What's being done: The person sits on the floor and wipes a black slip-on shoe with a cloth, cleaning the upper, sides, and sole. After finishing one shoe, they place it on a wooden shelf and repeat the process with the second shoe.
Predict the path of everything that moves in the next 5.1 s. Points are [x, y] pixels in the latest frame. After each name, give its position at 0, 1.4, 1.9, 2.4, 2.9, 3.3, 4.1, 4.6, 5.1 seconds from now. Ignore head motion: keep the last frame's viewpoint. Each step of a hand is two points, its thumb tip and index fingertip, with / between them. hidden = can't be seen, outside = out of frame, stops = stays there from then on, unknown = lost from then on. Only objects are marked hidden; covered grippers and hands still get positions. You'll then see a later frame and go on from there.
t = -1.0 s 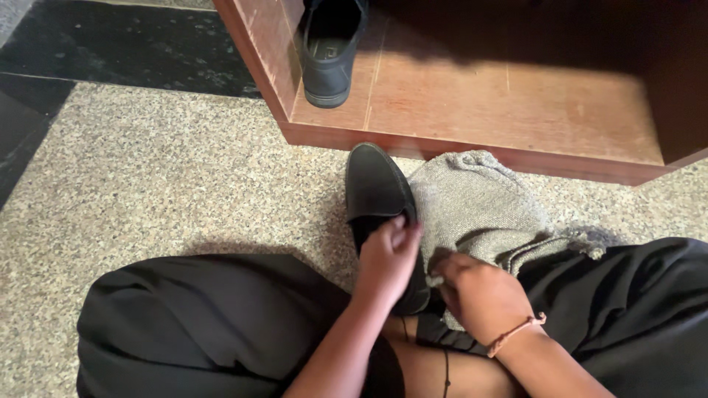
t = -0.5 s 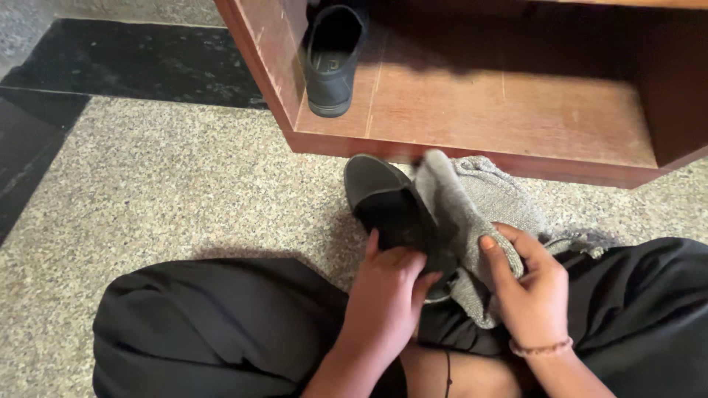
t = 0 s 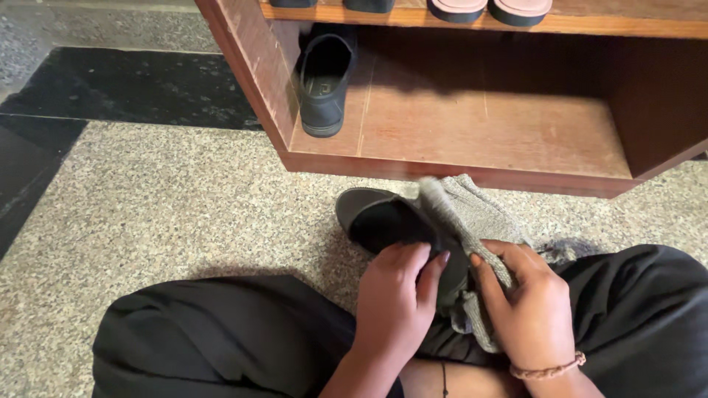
black slip-on shoe: [400, 230] [415, 232] [432, 233] [438, 239] [449, 214] [458, 212] [428, 220] [426, 218] [400, 209]
grey cloth: [470, 232] [440, 178] [444, 178] [425, 168] [465, 261] [423, 159] [422, 157] [476, 219] [445, 255]
left hand: [444, 256]/[428, 266] [384, 218]/[406, 221] [408, 223]/[425, 237] [417, 217]/[429, 234] [427, 205]/[444, 218] [425, 192]/[421, 235] [395, 200]/[412, 200] [390, 210]/[403, 201] [386, 209]/[382, 225]
right hand: [478, 268]/[483, 251] [469, 228]/[469, 197] [471, 200]/[450, 166] [460, 205]/[462, 177] [479, 154]/[486, 163] [487, 195]/[471, 178] [472, 243]/[461, 247] [491, 217]/[478, 195] [458, 268]/[458, 237]

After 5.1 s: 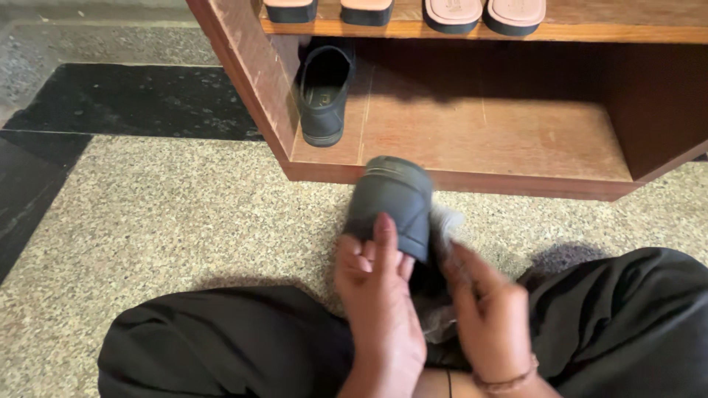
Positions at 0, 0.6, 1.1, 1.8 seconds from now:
black slip-on shoe: [396, 216] [390, 210] [387, 207] [328, 243]
grey cloth: [442, 260] [445, 261] [438, 251] [436, 240]
left hand: [382, 217]/[379, 232] [383, 209]/[367, 248] [375, 202]/[369, 226] [254, 232]/[267, 222]
right hand: [456, 272]/[455, 241] [456, 280]/[449, 253] [455, 277]/[442, 252] [438, 293]/[424, 273]

